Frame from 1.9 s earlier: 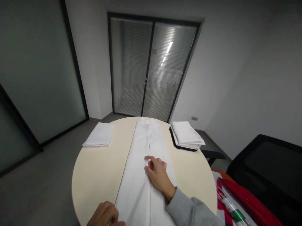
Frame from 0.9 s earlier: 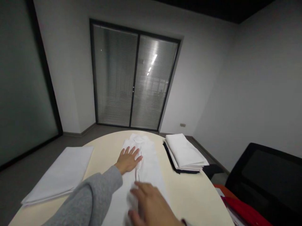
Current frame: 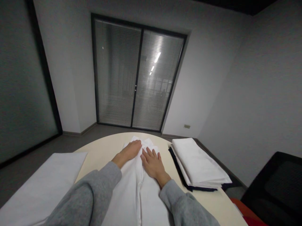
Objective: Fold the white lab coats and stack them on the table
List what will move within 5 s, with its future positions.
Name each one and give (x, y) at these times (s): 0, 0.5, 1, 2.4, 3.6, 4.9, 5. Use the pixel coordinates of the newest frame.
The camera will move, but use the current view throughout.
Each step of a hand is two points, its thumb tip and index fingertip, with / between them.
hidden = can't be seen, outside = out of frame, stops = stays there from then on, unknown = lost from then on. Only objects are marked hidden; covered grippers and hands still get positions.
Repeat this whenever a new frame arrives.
white lab coat: (140, 185) (140, 188) (139, 191) (138, 186) (139, 181) stops
left hand: (140, 145)/(141, 147) (140, 147)/(140, 149) (138, 146)/(140, 145) (142, 149)/(144, 146) (131, 145)/(132, 141) (134, 146)/(136, 144) (133, 145)/(136, 145)
right hand: (142, 156)/(142, 150) (142, 160)/(142, 152) (132, 167)/(135, 151) (144, 147)/(144, 142) (153, 146)/(152, 141) (143, 147)/(143, 142) (144, 148)/(145, 143)

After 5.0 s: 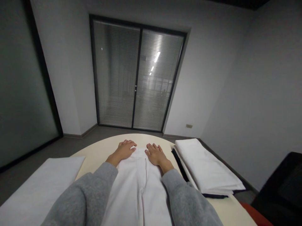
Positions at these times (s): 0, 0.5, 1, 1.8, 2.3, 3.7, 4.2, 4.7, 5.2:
white lab coat: (140, 187) (139, 187) (140, 186) (140, 184) (143, 180) (142, 177) (141, 180) stops
left hand: (134, 148)/(137, 147) (131, 144)/(132, 146) (135, 147)/(134, 141) (133, 140)/(134, 141) (148, 154)/(148, 149) (131, 147)/(133, 145) (130, 148)/(132, 146) (137, 149)/(133, 150) (124, 150)/(130, 147)
right hand: (146, 151)/(147, 146) (149, 148)/(150, 147) (149, 145)/(151, 146) (149, 147)/(147, 144) (157, 147)/(154, 143) (166, 148)/(164, 147) (158, 150)/(154, 144) (159, 147)/(156, 148) (141, 154)/(138, 148)

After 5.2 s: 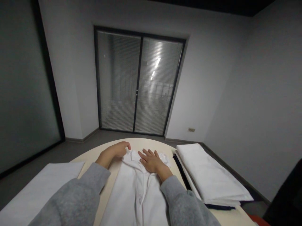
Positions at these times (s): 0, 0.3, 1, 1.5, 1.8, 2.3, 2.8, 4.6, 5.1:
white lab coat: (140, 190) (139, 189) (140, 192) (141, 193) (141, 199) (143, 201) (141, 201) outside (138, 222)
left hand: (124, 155)/(130, 152) (125, 163)/(130, 158) (142, 157)/(145, 149) (141, 159)/(145, 152) (143, 159)/(144, 152) (171, 169)/(164, 158) (150, 150)/(150, 145) (149, 180)/(149, 165) (138, 157)/(141, 158)
right hand: (141, 160)/(139, 153) (141, 161)/(136, 154) (147, 152)/(142, 147) (140, 156)/(141, 149) (145, 158)/(147, 152) (147, 206)/(150, 183) (147, 207)/(148, 186) unknown

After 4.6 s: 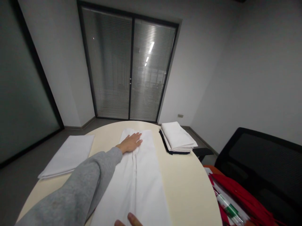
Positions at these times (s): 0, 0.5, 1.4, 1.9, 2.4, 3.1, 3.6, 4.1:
white lab coat: (134, 175) (135, 163) (133, 161) (136, 159) (134, 161) stops
left hand: (141, 140)/(141, 134) (134, 130)/(136, 131) (136, 130)/(135, 131) (132, 132)/(138, 133) (136, 130)/(138, 132) (139, 131)/(138, 128) (138, 132)/(138, 129) (131, 129)/(136, 127)

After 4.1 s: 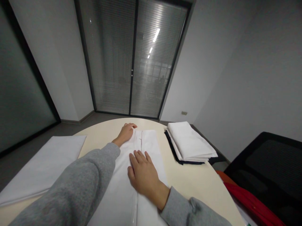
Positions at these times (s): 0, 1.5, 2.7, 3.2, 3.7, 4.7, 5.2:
white lab coat: (134, 176) (135, 177) (137, 167) (134, 169) outside outside outside
left hand: (131, 129)/(137, 127) (135, 130)/(137, 127) (129, 128)/(126, 125) (127, 130)/(127, 127) (103, 156)/(104, 148) unknown
right hand: (129, 168)/(130, 154) (130, 168)/(130, 156) (150, 133)/(152, 131) (150, 129)/(149, 128) (160, 154)/(161, 150) unknown

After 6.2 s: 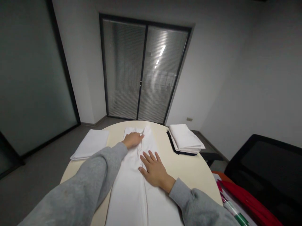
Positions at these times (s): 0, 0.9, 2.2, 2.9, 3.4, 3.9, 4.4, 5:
white lab coat: (139, 173) (142, 165) (136, 163) (138, 161) (138, 163) (138, 165) (139, 163) (139, 161)
left hand: (144, 136)/(140, 138) (149, 127)/(147, 128) (134, 137)/(140, 139) (138, 131)/(138, 132) (134, 146)/(141, 148) (142, 148)/(141, 150) (139, 130)/(139, 131) (139, 130)/(143, 130)
right hand: (140, 168)/(140, 156) (141, 167)/(141, 155) (137, 177)/(134, 169) (140, 177)/(135, 174) (139, 178)/(134, 175) (137, 176)/(134, 174) (130, 188)/(129, 167) (127, 187)/(123, 178)

